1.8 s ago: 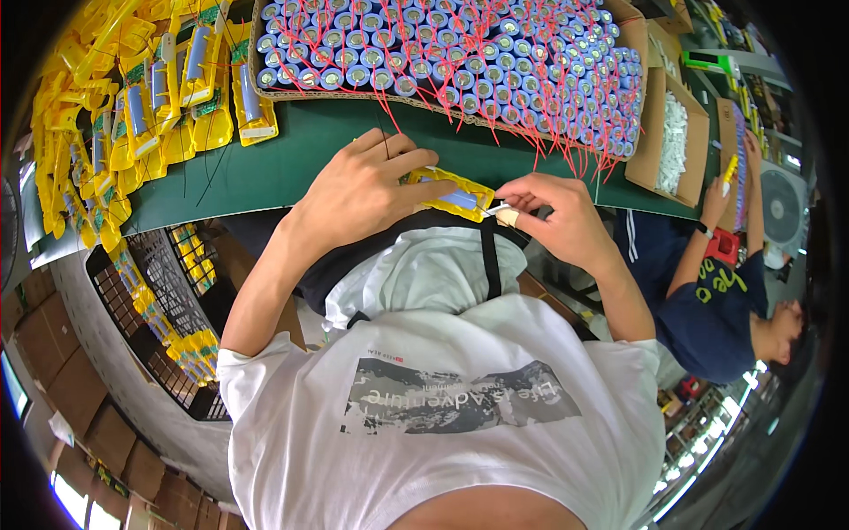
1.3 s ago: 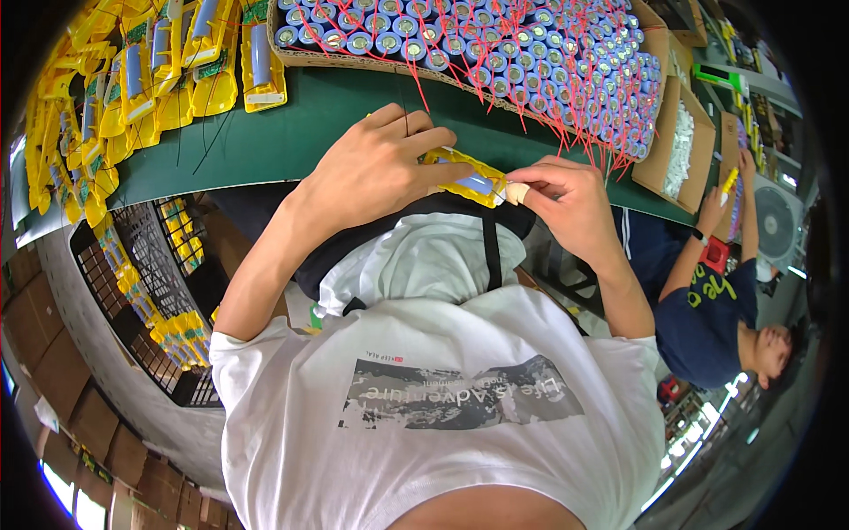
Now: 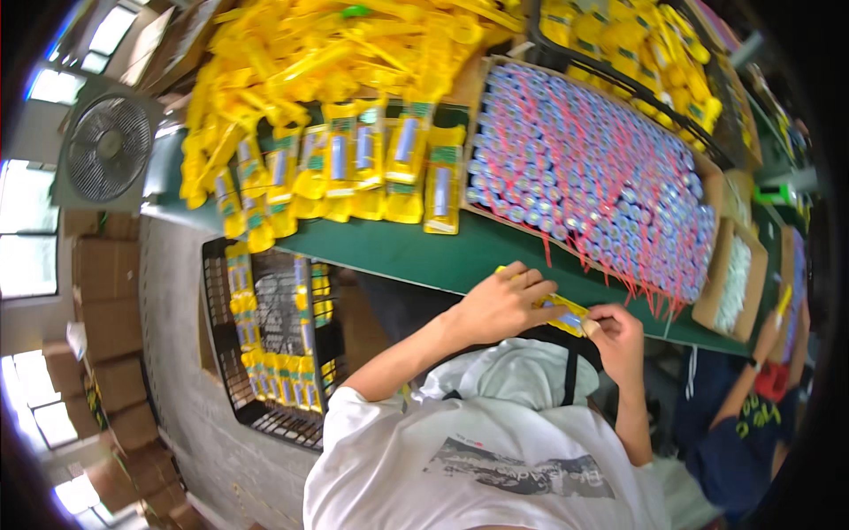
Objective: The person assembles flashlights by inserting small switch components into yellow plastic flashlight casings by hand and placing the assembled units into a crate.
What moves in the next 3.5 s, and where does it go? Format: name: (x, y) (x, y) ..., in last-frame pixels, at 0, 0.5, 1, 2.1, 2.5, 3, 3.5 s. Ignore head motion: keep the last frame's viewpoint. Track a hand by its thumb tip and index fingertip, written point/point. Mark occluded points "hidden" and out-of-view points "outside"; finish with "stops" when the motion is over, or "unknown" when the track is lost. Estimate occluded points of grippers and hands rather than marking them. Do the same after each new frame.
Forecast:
yellow flashlight casing with battery: (547, 305) (300, 166) (297, 131) (289, 135) stops
yellow flashlight casing with battery: (247, 325) (247, 325) (247, 325) (246, 328) (222, 335) (505, 272) (585, 313)
left hand: (539, 319)/(559, 310) (312, 198)/(290, 166) (308, 141)/(293, 126) (264, 331)/(253, 329) (242, 327)/(234, 335) (508, 313)/(483, 276) (561, 326)/(589, 312)
right hand: (589, 324)/(590, 317) (578, 311)/(577, 296) (580, 310)/(579, 295) (561, 297)/(556, 287) (536, 303)/(528, 292) (514, 348)/(530, 266) (593, 342)/(584, 291)

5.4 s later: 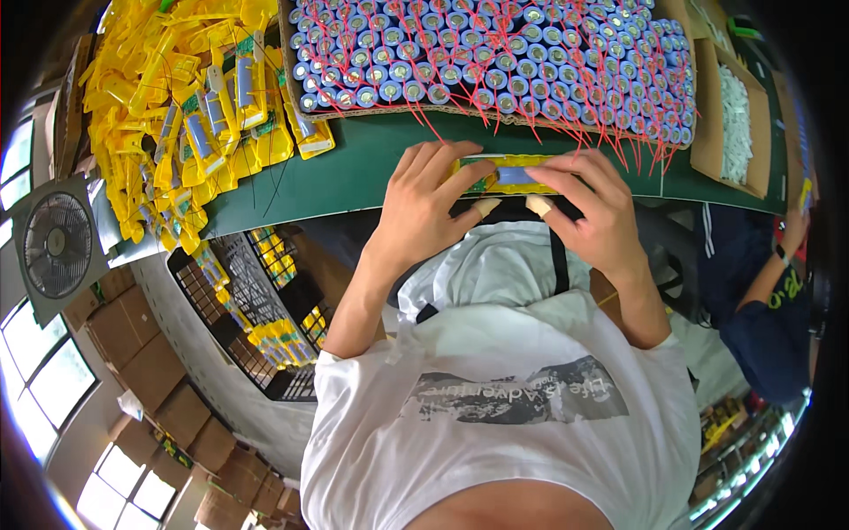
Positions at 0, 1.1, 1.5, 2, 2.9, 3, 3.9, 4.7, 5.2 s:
yellow flashlight casing with battery: (497, 175) (502, 168) (500, 167) (512, 160) (508, 161) (506, 162) (503, 163) (505, 172) (509, 173)
small white switch piece: hidden hidden hidden hidden (711, 232) (712, 226) (575, 163) (568, 152) (574, 153)
left hand: (486, 199)/(487, 165) (494, 193)/(490, 167) (482, 192)/(494, 161) (502, 190)/(510, 155) (521, 178)/(528, 153) (519, 179)/(528, 154) (522, 177)/(528, 155) (527, 186)/(535, 158) (527, 186)/(535, 156)
right hand: (542, 201)/(535, 172) (522, 180)/(520, 158) (528, 218)/(522, 181) (722, 136)/(723, 122) (711, 250)/(706, 207) (709, 250)/(707, 202) (588, 184)/(590, 169) (583, 167)/(580, 157) (590, 162)/(588, 155)

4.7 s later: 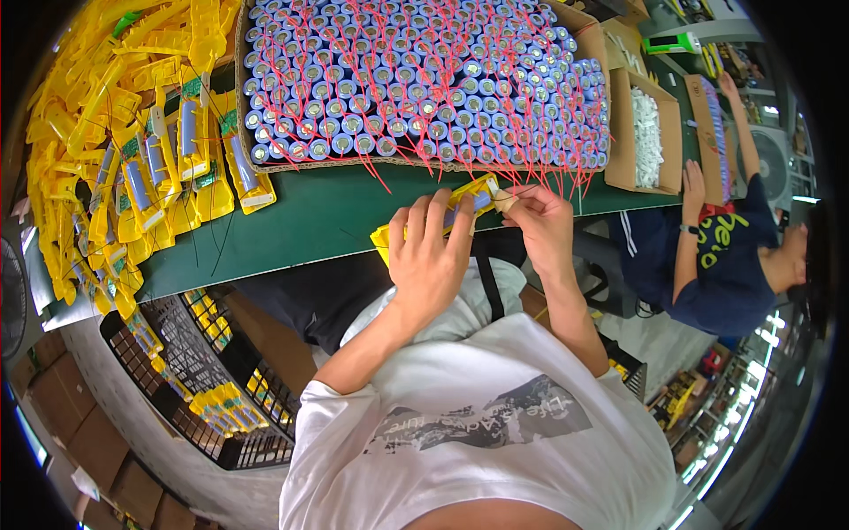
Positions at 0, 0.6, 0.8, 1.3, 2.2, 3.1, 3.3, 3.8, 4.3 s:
yellow flashlight casing with battery: (438, 215) (441, 216) (439, 213) (440, 214) (400, 238) (223, 127) (222, 144) stops
yellow flashlight casing with battery: hidden hidden hidden hidden (178, 314) (178, 314) (178, 314) (178, 314) (152, 323)
left hand: (459, 226)/(466, 199) (459, 225)/(467, 197) (459, 222)/(466, 195) (460, 222)/(467, 196) (419, 249)/(428, 218) (230, 141)/(213, 122) (173, 251)/(154, 240) (185, 311)/(181, 312) (188, 311)/(182, 315)
right hand: (508, 201)/(504, 193) (515, 195)/(512, 189) (508, 195)/(507, 186) (508, 193)/(507, 185) (483, 187)/(481, 183) (477, 188)/(484, 187) (478, 184)/(483, 179) (494, 171)/(494, 163) (483, 178)/(483, 170)

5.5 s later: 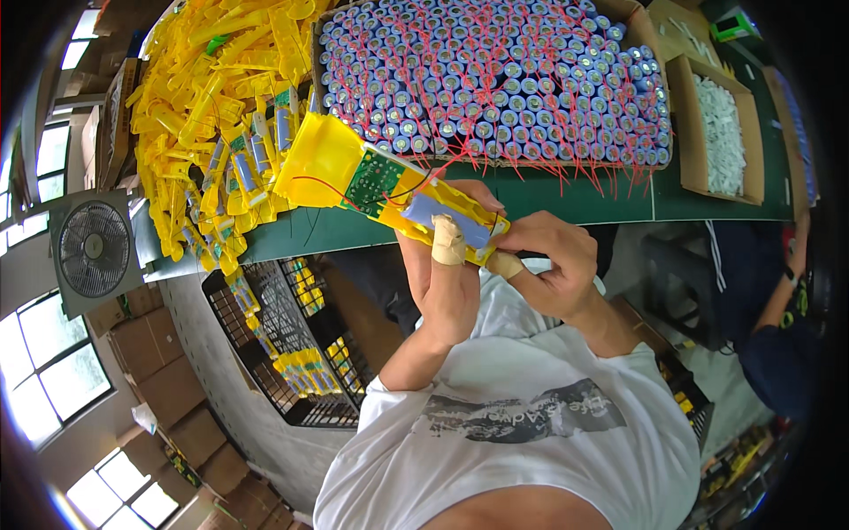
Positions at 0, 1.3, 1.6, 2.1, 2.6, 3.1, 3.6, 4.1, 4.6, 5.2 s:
yellow flashlight casing with battery: (395, 193) (401, 176) (408, 174) (428, 174) (434, 183) (431, 165) (439, 169) (456, 163) (435, 148) (403, 171)
small white switch piece: hidden hidden hidden (461, 229) (500, 252) (516, 219) (507, 224) (492, 199) hidden hidden
left hand: (447, 226)/(441, 181) (406, 210)/(443, 155) (403, 215)/(432, 135) (406, 187)/(454, 145) (422, 187)/(471, 163) (424, 160)/(467, 138) (422, 164)/(473, 140) (438, 163)/(481, 142) (428, 150)/(450, 127) (419, 183)/(412, 170)
right hand: (490, 257)/(498, 237) (482, 270)/(494, 239) (471, 265)/(479, 228) (474, 264)/(466, 212) (493, 268)/(516, 231) (517, 238)/(529, 208) (533, 214)/(527, 195) (502, 213)/(499, 172) (493, 271)/(498, 227) (495, 260)/(487, 240)

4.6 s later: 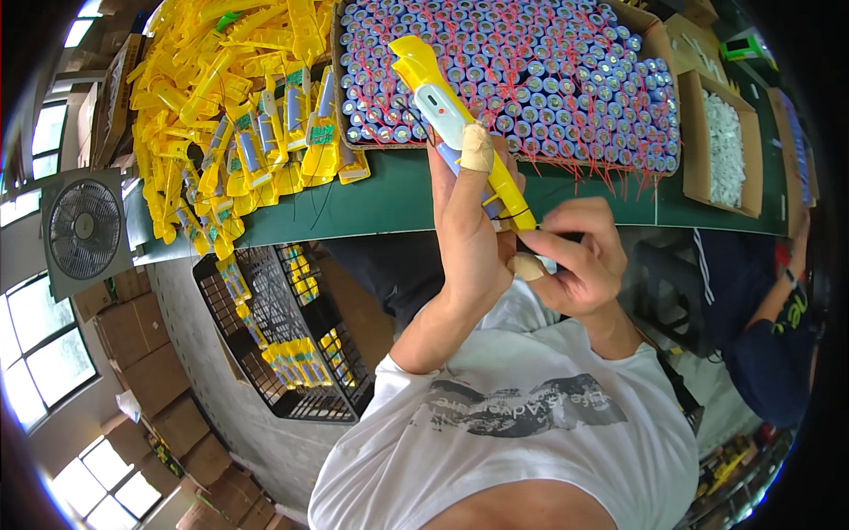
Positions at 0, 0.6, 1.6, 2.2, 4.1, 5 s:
yellow flashlight casing with battery: (462, 135) (418, 157) (435, 226) (440, 222) (330, 158) (330, 158)
yellow flashlight casing with battery: hidden hidden hidden hidden (304, 377) (252, 330)
left hand: (458, 135)/(478, 116) (450, 167)/(440, 155) (505, 229)/(450, 202) (475, 225)/(440, 188) (297, 384)/(295, 387) (256, 335)/(264, 313)
right hand: (512, 262)/(524, 217) (512, 252)/(507, 230) (541, 197)/(543, 210) (541, 215)/(545, 185) (580, 213)/(578, 202) (459, 311)/(450, 304)

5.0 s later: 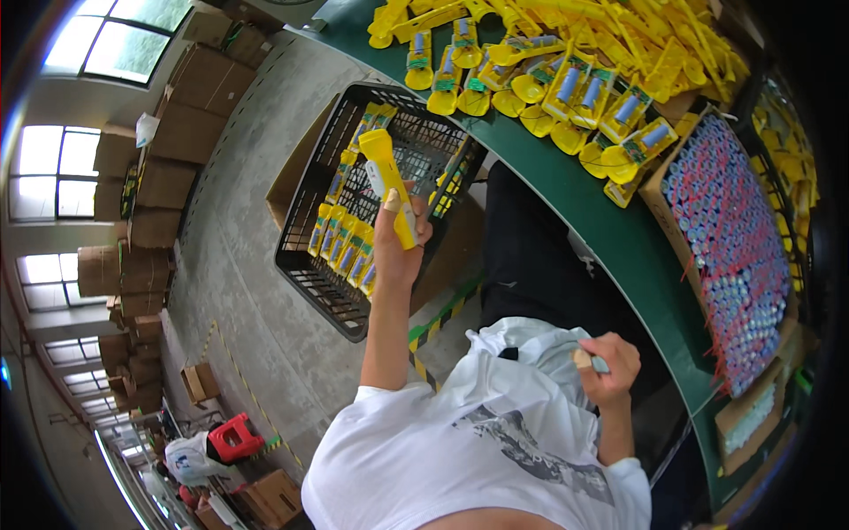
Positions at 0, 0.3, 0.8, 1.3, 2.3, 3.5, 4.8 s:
yellow flashlight casing with battery: (389, 187) (570, 217) (674, 239) (685, 241) (691, 247) (703, 230) (649, 252)
small white switch piece: (598, 363) (586, 283) (670, 316) (697, 308) (694, 308) (691, 335) (655, 339)
left hand: (393, 196)/(414, 188) (580, 236)/(603, 236) (687, 257)/(690, 264) (702, 242)/(705, 261) (698, 243)/(701, 265) (713, 256)/(714, 243) (669, 286)/(662, 248)
right hand: (582, 350)/(587, 341) (561, 320)/(597, 267) (642, 330)/(689, 305) (673, 320)/(715, 302) (679, 332)/(702, 298) (688, 341)/(704, 334) (663, 339)/(669, 331)

